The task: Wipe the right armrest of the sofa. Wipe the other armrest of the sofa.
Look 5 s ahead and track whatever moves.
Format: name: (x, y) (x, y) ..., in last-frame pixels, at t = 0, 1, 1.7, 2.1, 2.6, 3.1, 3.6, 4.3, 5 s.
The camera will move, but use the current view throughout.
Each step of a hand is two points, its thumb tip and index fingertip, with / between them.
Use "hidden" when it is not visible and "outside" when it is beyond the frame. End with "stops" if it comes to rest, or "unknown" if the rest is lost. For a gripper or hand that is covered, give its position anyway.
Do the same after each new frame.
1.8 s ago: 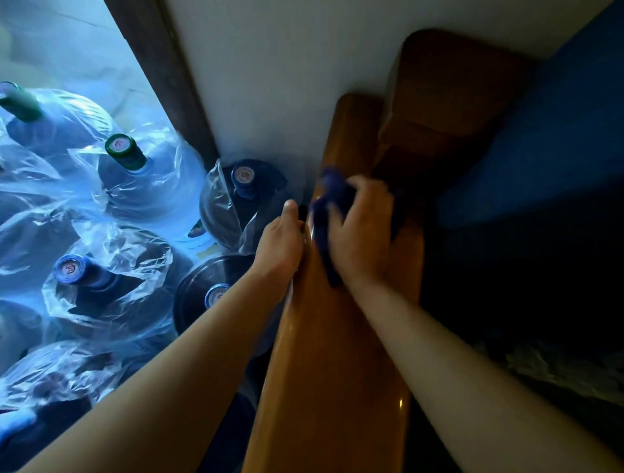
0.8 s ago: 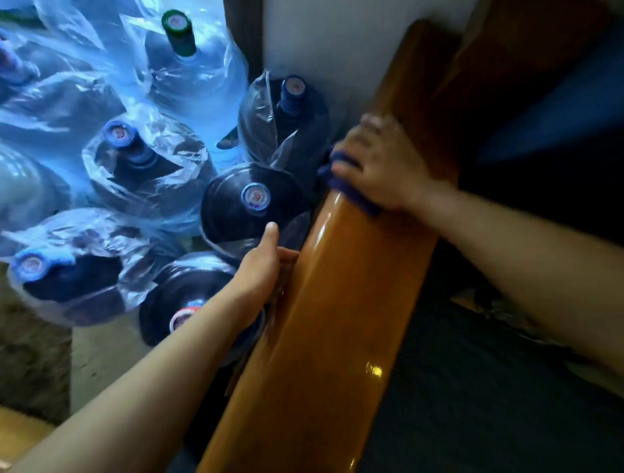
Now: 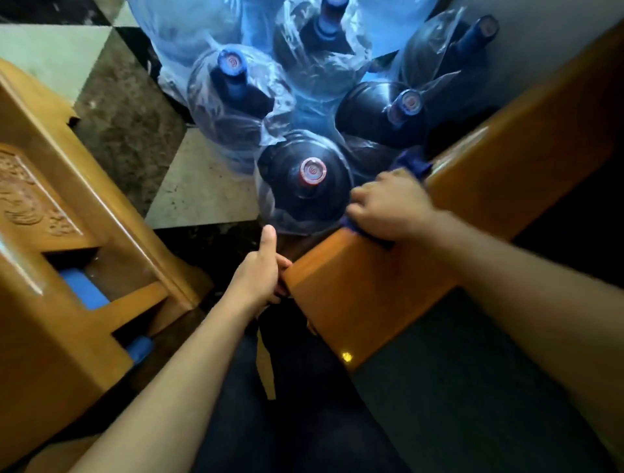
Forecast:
dark blue cloth: (392, 190) (446, 267) (481, 191) (499, 164) (332, 330) outside outside outside outside
left hand: (261, 226)/(293, 269) (436, 159)/(417, 179) (463, 131)/(461, 164) (410, 156)/(414, 197) (300, 298)/(290, 309) outside outside outside outside
right hand: (341, 213)/(356, 215) (439, 246)/(486, 263) (456, 185)/(475, 157) (478, 149)/(497, 129) (301, 344)/(316, 313) outside outside outside outside

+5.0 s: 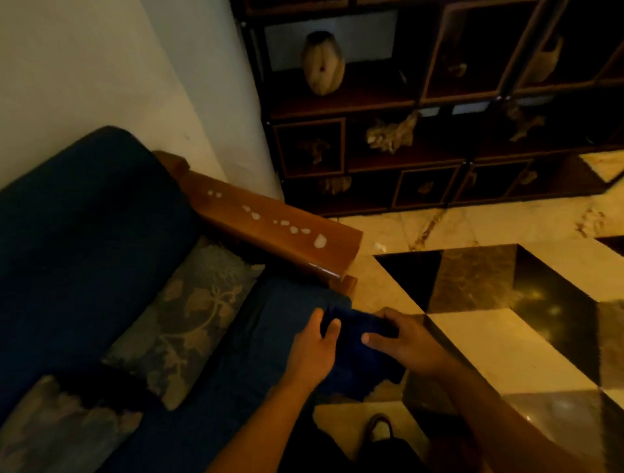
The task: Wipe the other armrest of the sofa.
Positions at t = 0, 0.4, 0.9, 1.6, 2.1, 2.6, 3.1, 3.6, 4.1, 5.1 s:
dark blue cloth: (356, 351) (345, 276) (331, 254) (315, 230) (310, 229) (320, 250) (269, 260) (220, 230) (217, 203) (199, 183)
left hand: (334, 317)/(329, 313) (319, 265)/(322, 273) (309, 271)/(308, 279) (290, 266)/(299, 271) (289, 270)/(304, 270) (291, 288)/(305, 277) (280, 287)/(291, 283) (236, 258)/(256, 252) (199, 232)/(218, 230) (198, 233)/(213, 231)
right hand: (362, 332)/(366, 325) (338, 260)/(342, 257) (320, 272)/(318, 249) (308, 227)/(311, 221) (293, 222)/(303, 221) (328, 274)/(305, 264) (285, 273)/(279, 267) (215, 237)/(215, 230) (212, 207)/(203, 194) (191, 181)/(197, 176)

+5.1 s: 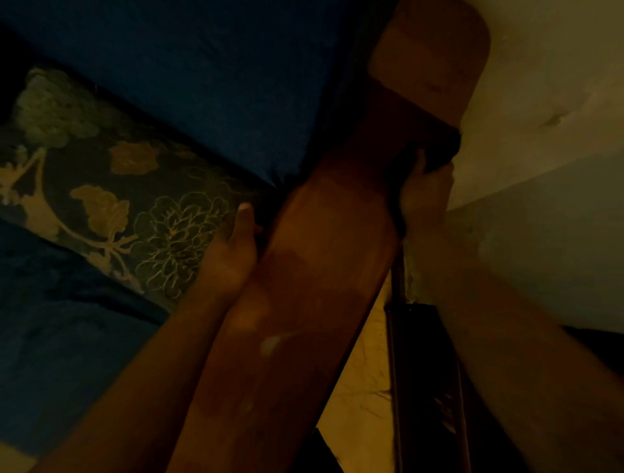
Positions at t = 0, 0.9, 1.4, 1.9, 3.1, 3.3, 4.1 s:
dark blue cloth: (419, 171) (249, 268) (350, 241) (272, 448) outside outside (196, 468)
left hand: (239, 201)/(266, 229) (109, 419)/(142, 466) (103, 440)/(138, 452) (78, 469)/outside outside outside outside
right hand: (420, 155)/(441, 163) (216, 322)/(232, 270) (335, 239)/(392, 221) (272, 418)/(304, 405) outside outside outside/(208, 419)

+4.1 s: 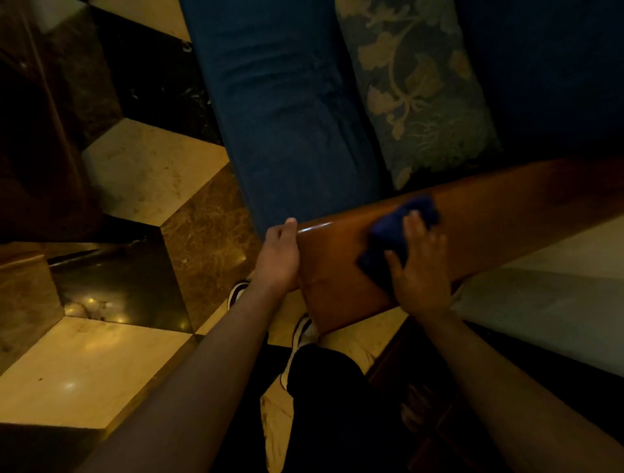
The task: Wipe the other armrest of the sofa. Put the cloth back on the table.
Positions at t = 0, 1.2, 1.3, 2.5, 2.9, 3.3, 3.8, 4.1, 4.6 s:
dark blue cloth: (395, 242) (268, 360) (214, 390) hidden hidden hidden hidden hidden hidden
left hand: (288, 214)/(297, 226) (237, 359)/(247, 362) (172, 385)/(195, 387) unknown
right hand: (399, 248)/(421, 224) (242, 382)/(255, 378) (196, 413)/(217, 393) unknown

